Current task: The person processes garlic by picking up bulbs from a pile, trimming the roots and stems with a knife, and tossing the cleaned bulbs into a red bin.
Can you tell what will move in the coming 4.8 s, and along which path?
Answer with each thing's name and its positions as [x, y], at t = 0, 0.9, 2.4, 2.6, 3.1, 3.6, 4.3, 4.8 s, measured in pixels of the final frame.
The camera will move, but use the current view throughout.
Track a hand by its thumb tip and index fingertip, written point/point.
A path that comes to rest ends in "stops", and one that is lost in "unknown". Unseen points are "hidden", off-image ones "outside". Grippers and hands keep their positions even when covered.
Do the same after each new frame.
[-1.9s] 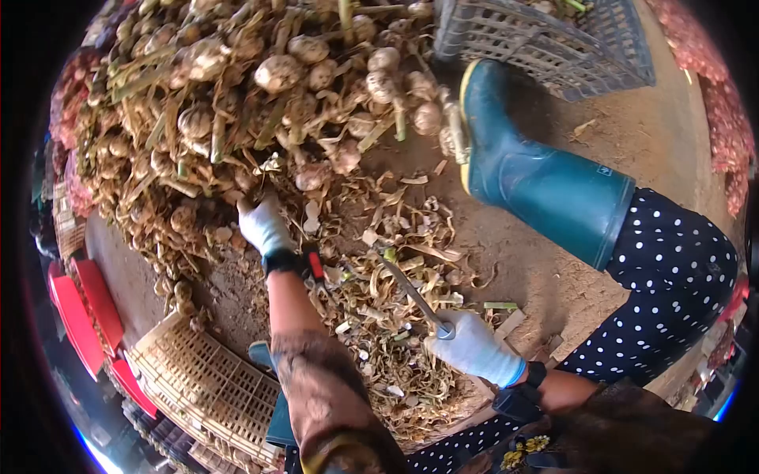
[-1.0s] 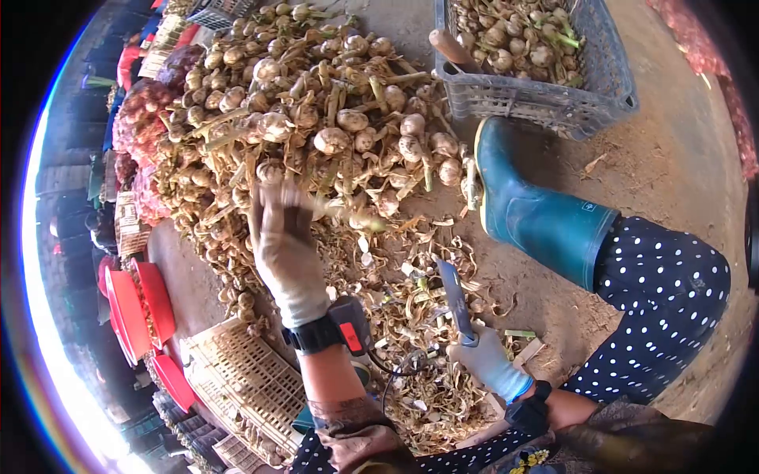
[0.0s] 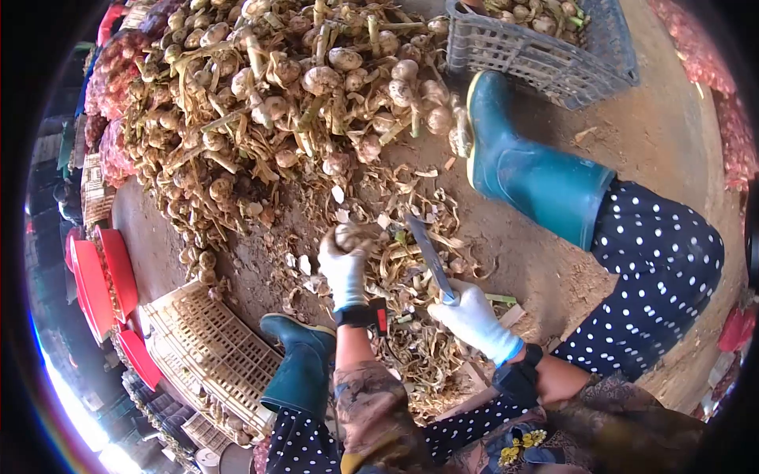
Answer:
flat-bladed knife: [432, 260] [380, 390] [382, 327] [382, 332] [399, 287] [427, 254] [426, 258] [417, 264]
garlic bulb with dry stem: [349, 238] [348, 386] [334, 364] [346, 358] [223, 390] hidden hidden hidden
garlic bulb with long stalk: hidden hidden hidden hidden hidden [289, 161] [280, 218] [310, 249]
left hand: [361, 231]/[332, 217] [358, 405]/[338, 373] [337, 351]/[339, 348] [351, 345]/[353, 338] [212, 396]/[208, 382] [305, 168]/[299, 157] [300, 221]/[276, 208] [301, 241]/[305, 228]
right hand: [431, 306]/[435, 298] [428, 383]/[422, 371] [409, 351]/[410, 343] [414, 350]/[416, 344] [420, 328]/[422, 321] [420, 301]/[433, 302] [427, 308]/[434, 303] [423, 309]/[431, 305]

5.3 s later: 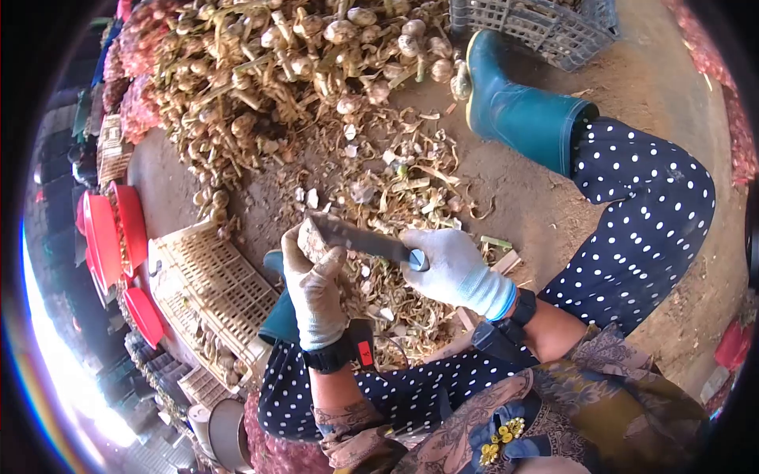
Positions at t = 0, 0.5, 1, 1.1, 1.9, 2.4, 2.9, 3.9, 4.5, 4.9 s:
flat-bladed knife: [365, 242] [360, 309] [382, 238] [363, 280] [380, 244] [401, 253] [415, 188] [356, 310] [371, 291] [402, 268]
garlic bulb with long stalk: [315, 241] [324, 292] [322, 291] [322, 296] [323, 275] [295, 290] hidden hidden hidden hidden
pinkish garlic bulb with stalk: [347, 104] [347, 104] [347, 104] [347, 104] [347, 104] [347, 104] [348, 104] [324, 293] [338, 288] [303, 285]
left hand: [342, 255]/[313, 219] [333, 314]/[309, 270] [340, 300]/[316, 274] [339, 301]/[316, 277] [339, 265]/[338, 258] [290, 284]/[288, 280] [348, 100]/[329, 106] [349, 312]/[319, 276] [356, 296]/[331, 275] [324, 279]/[312, 269]
right hand: [409, 266]/[412, 252] [416, 304]/[409, 288] [420, 257]/[419, 252] [405, 282]/[404, 274] [401, 279]/[407, 276] [415, 260]/[418, 256] [417, 230]/[423, 226] [412, 306]/[408, 290] [421, 281]/[415, 272] [405, 274]/[404, 266]

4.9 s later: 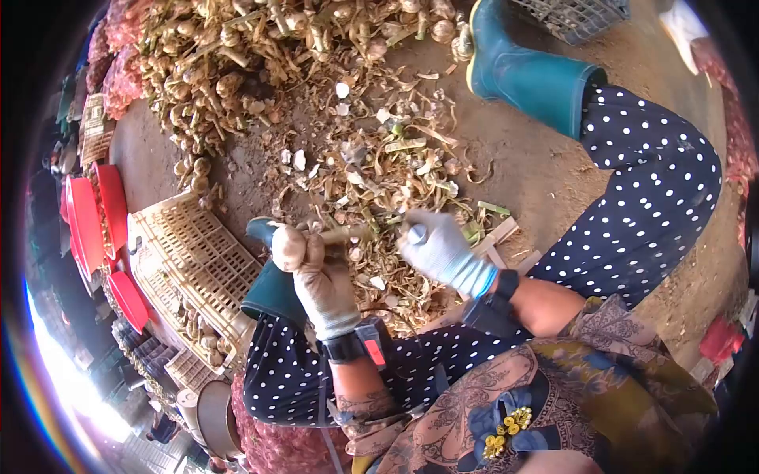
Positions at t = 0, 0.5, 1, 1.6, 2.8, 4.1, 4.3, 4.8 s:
flat-bladed knife: [401, 228] [399, 213] [419, 140] [380, 165] [382, 204] [408, 141] [417, 145] [354, 196]
pinkish garlic bulb with stalk: [291, 248] [306, 239] hidden hidden hidden hidden hidden hidden
garlic bulb with long stalk: hidden hidden [313, 50] [333, 147] [302, 245] hidden hidden hidden
white garlic bulb with stalk: hidden hidden hidden hidden hidden [285, 42] [291, 136] [312, 201]
left hand: [314, 239]/[301, 228] [294, 231]/[297, 224] [319, 56]/[305, 44] [346, 156]/[334, 132] [323, 237]/[313, 226] [300, 74]/[294, 63] [319, 147]/[316, 132] [349, 236]/[337, 202]
right hand: [405, 233]/[403, 225] [413, 222]/[417, 218] [414, 183]/[426, 184] [415, 193]/[421, 186] [409, 237]/[413, 234] [415, 187]/[425, 190] [422, 187]/[429, 191] [410, 210]/[407, 203]

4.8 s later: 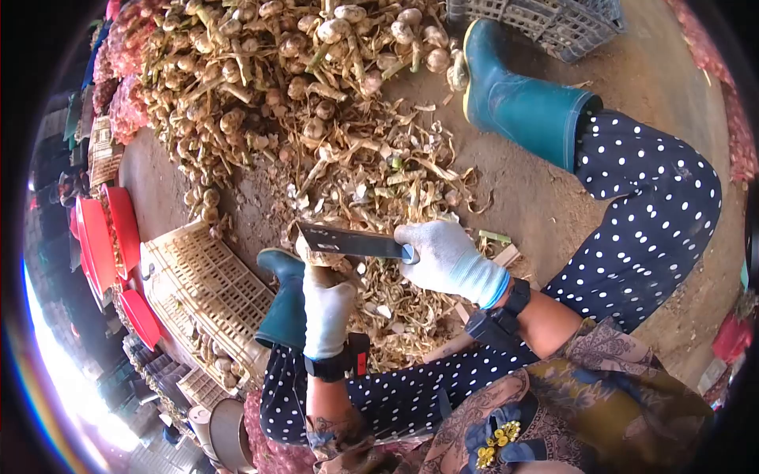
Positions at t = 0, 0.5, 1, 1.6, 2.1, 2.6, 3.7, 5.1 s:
flat-bladed knife: [353, 243] [354, 303] [369, 295] [370, 253] [410, 243] [408, 191] [400, 240] [405, 198]
white garlic bulb with stalk: [315, 246] [323, 281] [341, 279] [315, 282] [200, 341] hidden hidden hidden
garlic bulb with dry stem: [313, 132] [313, 132] [313, 132] [313, 132] [313, 132] [319, 152] [342, 279] hidden
left hand: [351, 278]/[338, 247] [310, 307]/[305, 270] [335, 300]/[327, 272] [336, 271]/[327, 261] [219, 299]/[221, 289] [338, 159]/[318, 158] [356, 287]/[330, 266] [303, 163]/[292, 163]
right hand: [406, 254]/[404, 247] [405, 298]/[400, 279] [421, 282]/[416, 271] [394, 280]/[402, 276] [411, 252]/[410, 244] [413, 233]/[420, 230] [430, 253]/[431, 248] [411, 243]/[416, 241]

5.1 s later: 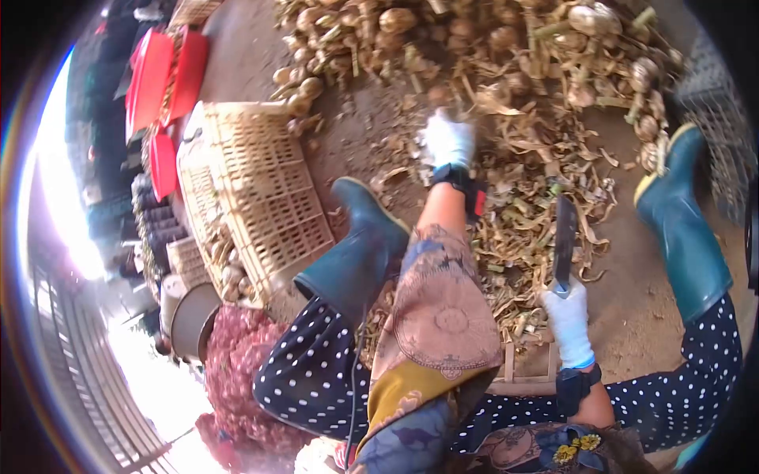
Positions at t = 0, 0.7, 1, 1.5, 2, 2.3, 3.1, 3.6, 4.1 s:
flat-bladed knife: [565, 243] [494, 344] [489, 340] [524, 266] [568, 257] [569, 248] [493, 362] [529, 263] [548, 284]
small garlic bulb: [444, 118] [538, 349] [531, 336] [485, 326] hidden hidden hidden hidden hidden
large garlic bulb with stalk: [501, 98] [501, 98] [501, 98] [501, 98] [501, 98] [505, 95] [475, 311] [479, 317] [457, 284]
left hand: [467, 122]/[450, 111] [520, 362]/[498, 306] [500, 342]/[497, 302] [456, 338]/[454, 295] [464, 114]/[464, 117] [513, 87]/[505, 82] [480, 349]/[461, 291] [487, 352]/[482, 291] [487, 284]/[486, 274]
right hand: [543, 290]/[548, 290] [536, 354]/[547, 343] [529, 349]/[538, 336] [543, 305]/[543, 298] [567, 298]/[568, 291] [569, 284]/[573, 284] [542, 364]/[545, 347] [552, 300]/[550, 296] [547, 328]/[548, 323]

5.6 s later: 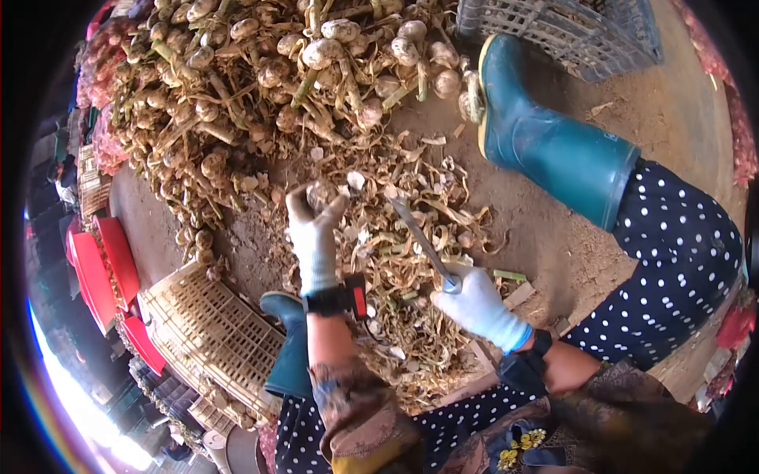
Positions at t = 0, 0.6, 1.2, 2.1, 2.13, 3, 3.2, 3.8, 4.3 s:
flat-bladed knife: [422, 242] [383, 382] [386, 353] [388, 350] [387, 349] [417, 314] [397, 285] [412, 270] [434, 233]
small garlic bulb with stalk: [320, 196] [348, 386] [353, 357] [358, 369] [358, 368] [344, 350] [337, 350] [252, 403] hidden
left hand: [340, 196]/[315, 182] [361, 421]/[330, 360] [370, 369]/[350, 349] [380, 373]/[355, 361] [380, 374]/[354, 360] [339, 361]/[337, 341] [331, 356]/[331, 346] [253, 399]/[248, 376] [311, 129]/[301, 130]
right hand: [436, 293]/[439, 284] [432, 374]/[431, 361] [437, 347]/[432, 338] [439, 342]/[430, 334] [439, 342]/[431, 333] [423, 329]/[426, 324] [421, 324]/[423, 316] [434, 314]/[435, 307] [431, 283]/[445, 285]

